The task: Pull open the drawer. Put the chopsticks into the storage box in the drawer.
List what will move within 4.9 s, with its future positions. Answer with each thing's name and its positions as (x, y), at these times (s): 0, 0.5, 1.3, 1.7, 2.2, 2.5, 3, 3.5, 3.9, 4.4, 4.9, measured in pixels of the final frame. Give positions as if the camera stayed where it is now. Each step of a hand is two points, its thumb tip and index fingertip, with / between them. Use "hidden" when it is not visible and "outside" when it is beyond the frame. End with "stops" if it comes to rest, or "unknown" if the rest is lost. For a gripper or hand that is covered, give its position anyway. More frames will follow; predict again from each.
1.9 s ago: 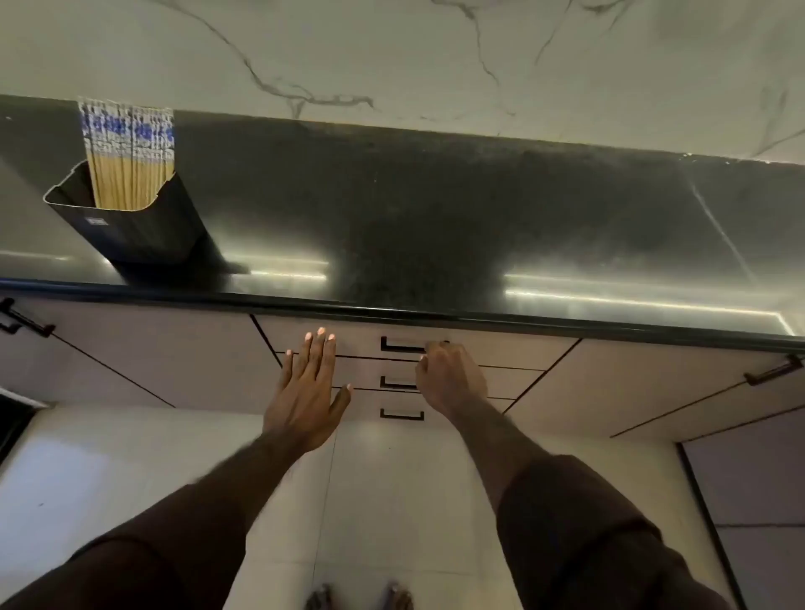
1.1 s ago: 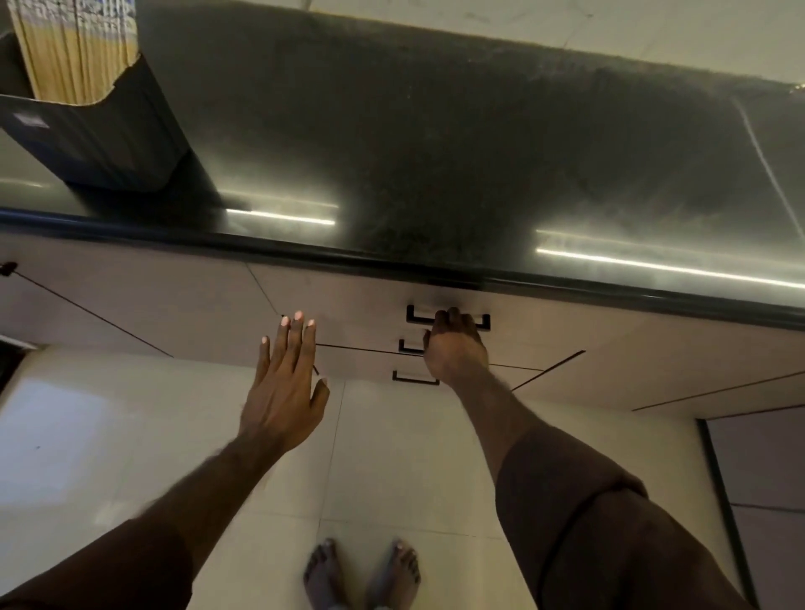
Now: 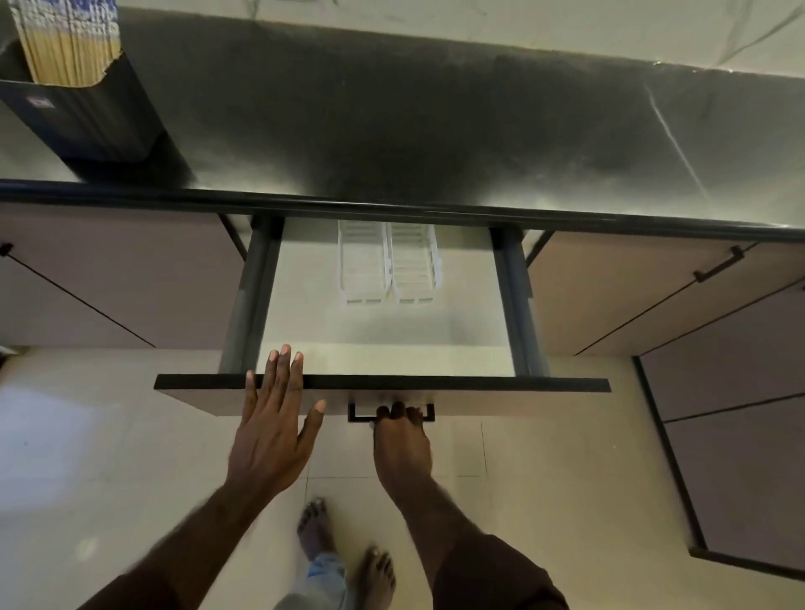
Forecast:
wide drawer with black handle: (387, 321) (385, 347) (424, 343) stops
bunch of blue-patterned wooden chopsticks: hidden hidden hidden hidden (19, 40) (19, 40) (19, 40) (14, 35) outside outside (90, 186)
left hand: (322, 402)/(297, 355) (325, 422)/(300, 370) (269, 360)/(236, 298) (18, 281)/outside outside outside outside (15, 2)/outside outside outside (32, 101)/(61, 91)
right hand: (384, 438)/(385, 407) (386, 480)/(383, 455) (311, 340)/(317, 341) (92, 246)/(112, 257) outside outside outside (6, 15)/outside outside outside (115, 239)/(114, 241)

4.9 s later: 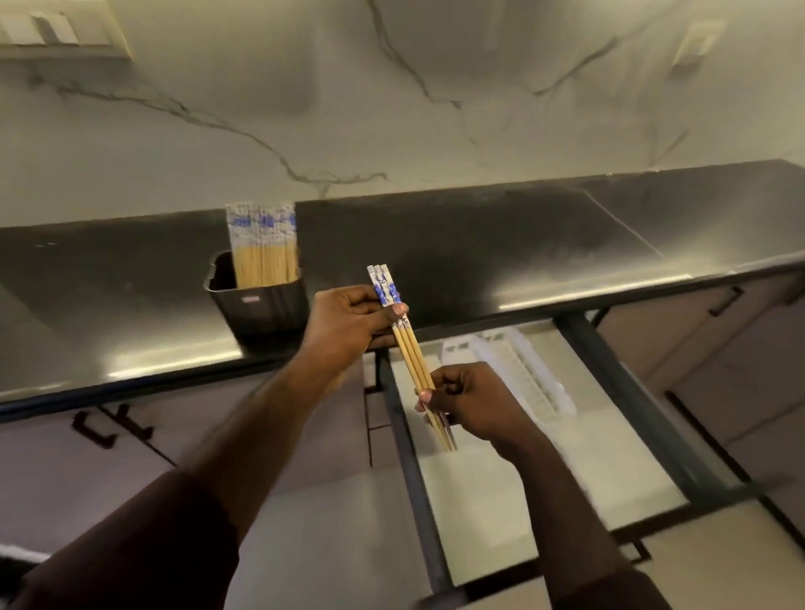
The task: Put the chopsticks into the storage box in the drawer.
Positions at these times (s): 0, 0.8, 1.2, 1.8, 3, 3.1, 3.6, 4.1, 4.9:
bunch of blue-patterned wooden chopsticks: (411, 356) (483, 379) (472, 392) (471, 402) hidden hidden (466, 396) stops
left hand: (402, 309)/(398, 297) (495, 366)/(490, 360) (480, 385)/(472, 374) (489, 400)/(479, 374) (401, 264)/(397, 245) (335, 248)/(331, 227) (157, 234)/(150, 207) (217, 222)/(207, 202) (226, 217)/(225, 203)
right hand: (421, 391)/(415, 393) (492, 398)/(493, 406) (486, 411)/(483, 418) (484, 411)/(485, 415) (429, 278)/(423, 263) (371, 260)/(365, 243) (204, 239)/(203, 217) (230, 234)/(234, 219) (227, 236)/(232, 222)

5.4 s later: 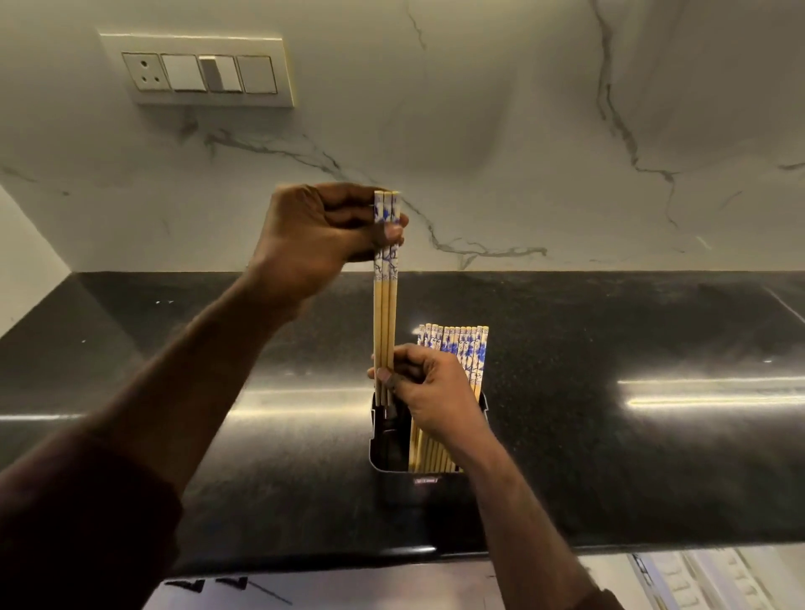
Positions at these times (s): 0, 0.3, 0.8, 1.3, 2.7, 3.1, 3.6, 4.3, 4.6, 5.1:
bunch of blue-patterned wooden chopsticks: (385, 302) (382, 324) outside outside outside outside outside (670, 599) stops
left hand: (399, 237)/(397, 201) (384, 232)/(382, 176) outside/(600, 538) outside outside/(709, 594) outside/(704, 585) outside/(703, 594) outside outside outside
right hand: (379, 376)/(372, 358) (392, 431)/(381, 417) outside outside outside outside outside outside outside outside

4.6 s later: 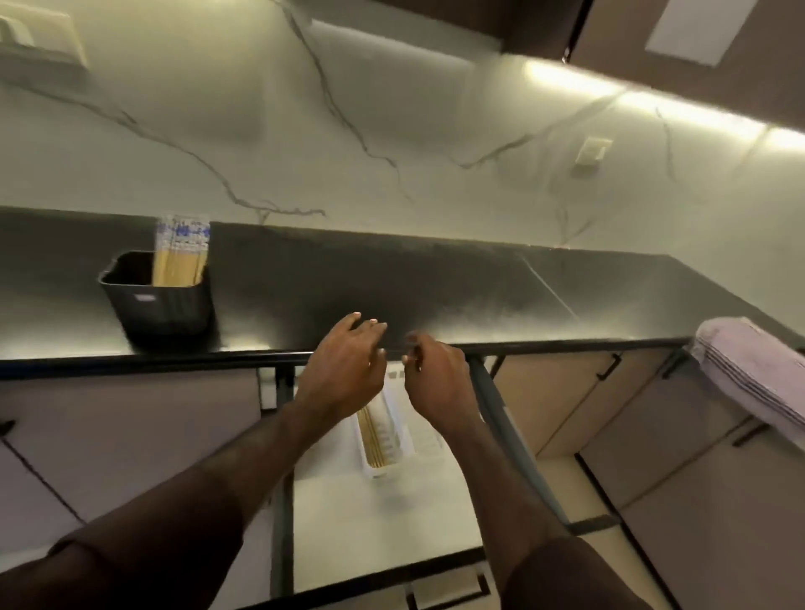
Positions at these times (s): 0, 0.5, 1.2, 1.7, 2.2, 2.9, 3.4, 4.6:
bunch of blue-patterned wooden chopsticks: hidden hidden (153, 252) (153, 252) (144, 250) (58, 150) (21, 228) (422, 413)
left hand: (383, 345)/(383, 316) (155, 272)/(166, 237) (100, 233)/(109, 213) (144, 223)/(147, 202) (157, 232)/(153, 216) (56, 112)/(56, 93) (6, 164)/(4, 148) (415, 389)/(416, 383)
right hand: (406, 357)/(408, 334) (194, 249)/(205, 231) (121, 233)/(132, 220) (156, 237)/(158, 236) (155, 243)/(156, 240) (75, 206)/(83, 203) (66, 304)/(76, 306) (434, 459)/(433, 467)

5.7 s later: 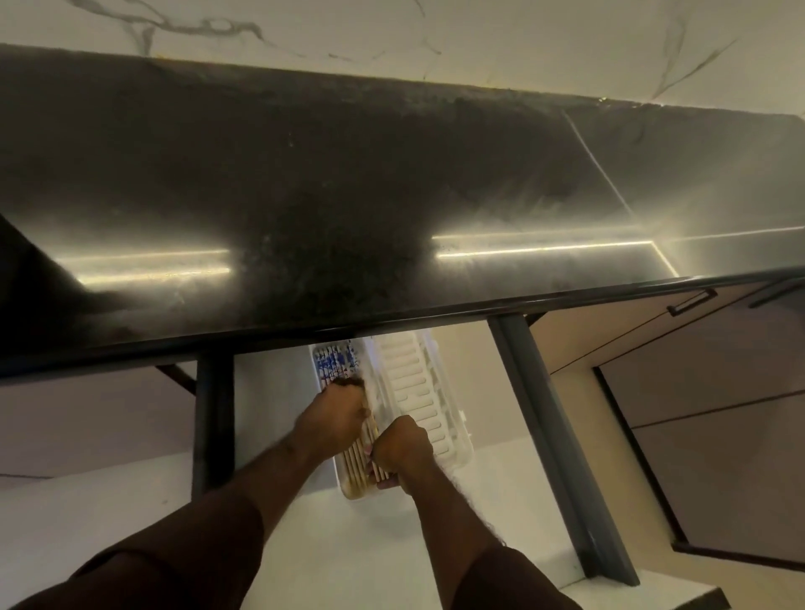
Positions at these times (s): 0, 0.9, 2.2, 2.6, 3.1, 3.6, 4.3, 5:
left hand: (366, 404)/(366, 404) (371, 424)/(369, 381) (377, 474)/(374, 409) (346, 597)/(318, 475) unknown
right hand: (359, 451)/(374, 446) (354, 457)/(371, 437) (419, 468)/(420, 439) (431, 592)/(433, 528) unknown

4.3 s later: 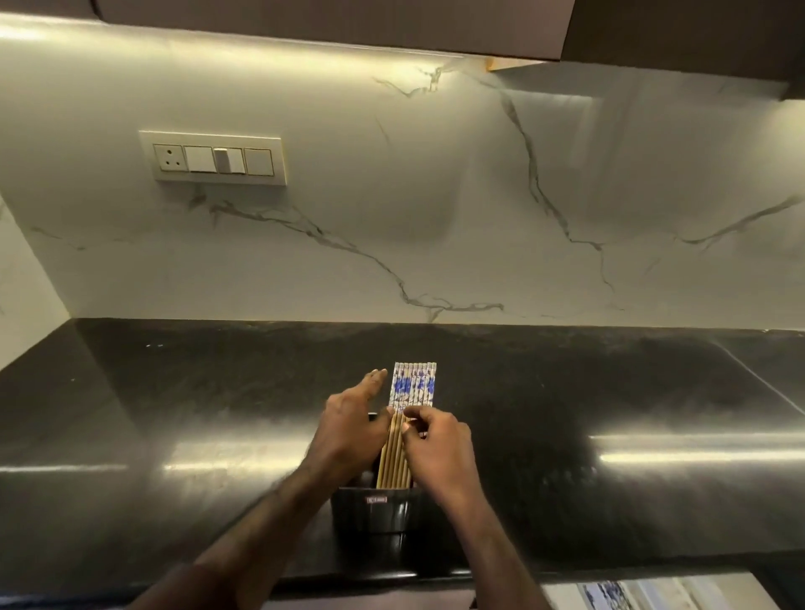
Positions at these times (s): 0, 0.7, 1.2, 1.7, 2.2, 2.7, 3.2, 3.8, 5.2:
bunch of blue-patterned wooden chopsticks: (392, 428) (384, 423) (371, 386) (344, 390) outside outside outside outside outside
left hand: (391, 405)/(382, 361) (395, 387)/(400, 367) (380, 345)/(380, 322) (331, 313)/(328, 281) outside/(464, 543) outside outside outside outside
right hand: (405, 419)/(404, 398) (392, 413)/(390, 395) (369, 408)/(365, 395) (364, 473)/(354, 458) outside outside outside outside outside

